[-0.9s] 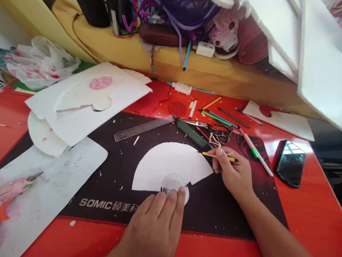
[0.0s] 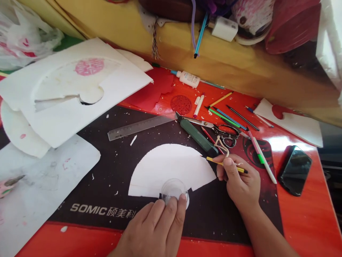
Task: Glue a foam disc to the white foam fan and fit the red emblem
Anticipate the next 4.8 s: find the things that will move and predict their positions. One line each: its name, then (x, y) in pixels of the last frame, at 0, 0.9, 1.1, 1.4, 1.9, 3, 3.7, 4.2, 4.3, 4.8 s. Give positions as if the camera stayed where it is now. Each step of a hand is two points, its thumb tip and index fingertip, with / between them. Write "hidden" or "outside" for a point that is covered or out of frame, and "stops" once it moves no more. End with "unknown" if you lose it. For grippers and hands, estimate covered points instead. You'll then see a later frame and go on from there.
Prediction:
clear round plastic lid: (174, 194) (174, 192) (173, 192) (173, 192) (173, 191) (173, 190) (174, 191) (177, 159) (176, 129) (166, 91)
yellow pencil with black end: (227, 165) (226, 164) (226, 165) (226, 164) (225, 164) (225, 164) (229, 166) (240, 167) (239, 171) (244, 181)
left hand: (171, 214)/(183, 197) (173, 214)/(183, 199) (174, 213)/(183, 198) (174, 211)/(182, 197) (174, 210)/(183, 196) (173, 208)/(182, 196) (175, 209)/(183, 195) (177, 178)/(182, 167) (177, 143)/(180, 136) (173, 121)/(172, 110)
right hand: (225, 156)/(214, 162) (224, 156)/(213, 162) (224, 156)/(213, 161) (224, 156)/(213, 161) (225, 157)/(213, 160) (225, 157)/(213, 160) (230, 156)/(215, 162) (249, 158)/(225, 162) (250, 160)/(224, 164) (257, 173)/(228, 172)

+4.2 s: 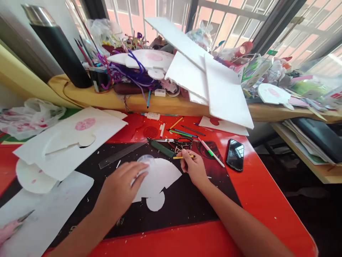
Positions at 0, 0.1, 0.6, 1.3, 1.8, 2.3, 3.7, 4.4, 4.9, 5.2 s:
clear round plastic lid: (146, 163) (144, 147) (137, 127) stops
plain white foam fan: (154, 178) (154, 178) (154, 178) (143, 186) (143, 186) (145, 185) (149, 182) (153, 175) stops
yellow pencil with black end: (183, 157) (183, 159) (188, 165) (193, 164) (192, 164) (190, 162) (180, 173) (174, 182) (170, 184) (168, 185)
dark green utility knife: (162, 148) (162, 148) (162, 148) (162, 148) (167, 139) (170, 132) stops
left hand: (144, 171)/(148, 166) (142, 153)/(146, 149) (140, 142)/(141, 136) (145, 168)/(140, 161) (170, 149)/(170, 146) (153, 169)/(152, 156) (150, 164)/(146, 157) (159, 160)/(159, 153) (155, 158)/(154, 153) (155, 157)/(153, 152)
right hand: (182, 149)/(178, 158) (182, 150)/(177, 159) (188, 156)/(182, 164) (195, 156)/(187, 163) (193, 155)/(186, 162) (191, 153)/(184, 160) (178, 166)/(175, 174) (172, 177)/(170, 186) (167, 180)/(166, 190) (164, 182)/(163, 192)

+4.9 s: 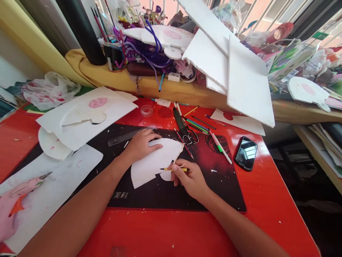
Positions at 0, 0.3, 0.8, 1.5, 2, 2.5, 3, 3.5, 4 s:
right hand: (172, 165)/(169, 174) (169, 167)/(166, 176) (165, 171)/(166, 180) (164, 173)/(164, 180) (164, 172)/(164, 179) (163, 171)/(163, 178) (164, 171)/(163, 176) (164, 169)/(163, 173) (164, 169)/(164, 177)

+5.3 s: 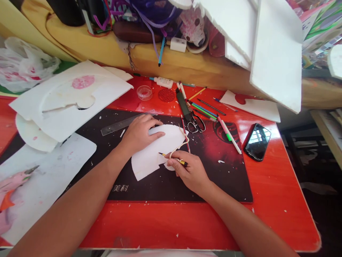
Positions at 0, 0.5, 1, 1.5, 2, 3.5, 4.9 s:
plain white foam fan: (156, 150) (156, 150) (156, 150) (156, 150) (156, 150) (156, 164) (153, 164)
yellow pencil with black end: (174, 158) (175, 157) (176, 155) (177, 154) (174, 160) (188, 157) (176, 161)
left hand: (163, 131)/(162, 125) (163, 131)/(162, 126) (163, 131)/(162, 125) (164, 132)/(162, 125) (163, 131)/(162, 125) (147, 143)/(144, 134) (156, 135)/(155, 128)
right hand: (168, 159)/(166, 162) (170, 157)/(166, 160) (171, 155)/(168, 158) (173, 154)/(170, 159) (169, 159)/(167, 165) (187, 153)/(180, 156) (171, 160)/(168, 164)

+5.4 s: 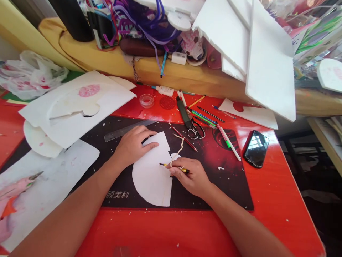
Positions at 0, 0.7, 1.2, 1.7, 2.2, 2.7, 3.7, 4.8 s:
yellow pencil with black end: (175, 168) (174, 168) (174, 166) (174, 166) (174, 165) (174, 165) (175, 162) (175, 160)
right hand: (170, 168)/(167, 172) (169, 168)/(166, 172) (169, 167)/(166, 171) (169, 165)/(167, 169) (170, 164)/(168, 168) (170, 164)/(168, 168) (170, 161)/(168, 164) (171, 159)/(169, 162)

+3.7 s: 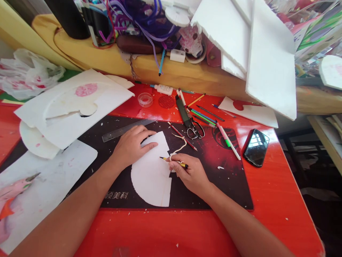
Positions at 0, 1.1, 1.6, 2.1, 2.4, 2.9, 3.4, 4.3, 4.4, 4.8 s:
yellow pencil with black end: (174, 162) (175, 160) (175, 160) (176, 159) (177, 158) (177, 157) (179, 157) (180, 157) (180, 156) (190, 154)
left hand: (156, 142)/(155, 134) (156, 141)/(155, 134) (156, 141)/(155, 134) (157, 141)/(155, 134) (156, 141)/(155, 134) (157, 141)/(155, 134) (156, 141)/(155, 134) (156, 141)/(155, 134) (156, 141)/(155, 134) (158, 148)/(158, 136)
right hand: (169, 162)/(167, 164) (170, 159)/(168, 162) (170, 159)/(168, 163) (172, 157)/(169, 160) (173, 157)/(170, 160) (173, 156)/(171, 160) (175, 155)/(172, 158) (176, 154)/(173, 158) (177, 154)/(173, 157) (189, 148)/(181, 152)

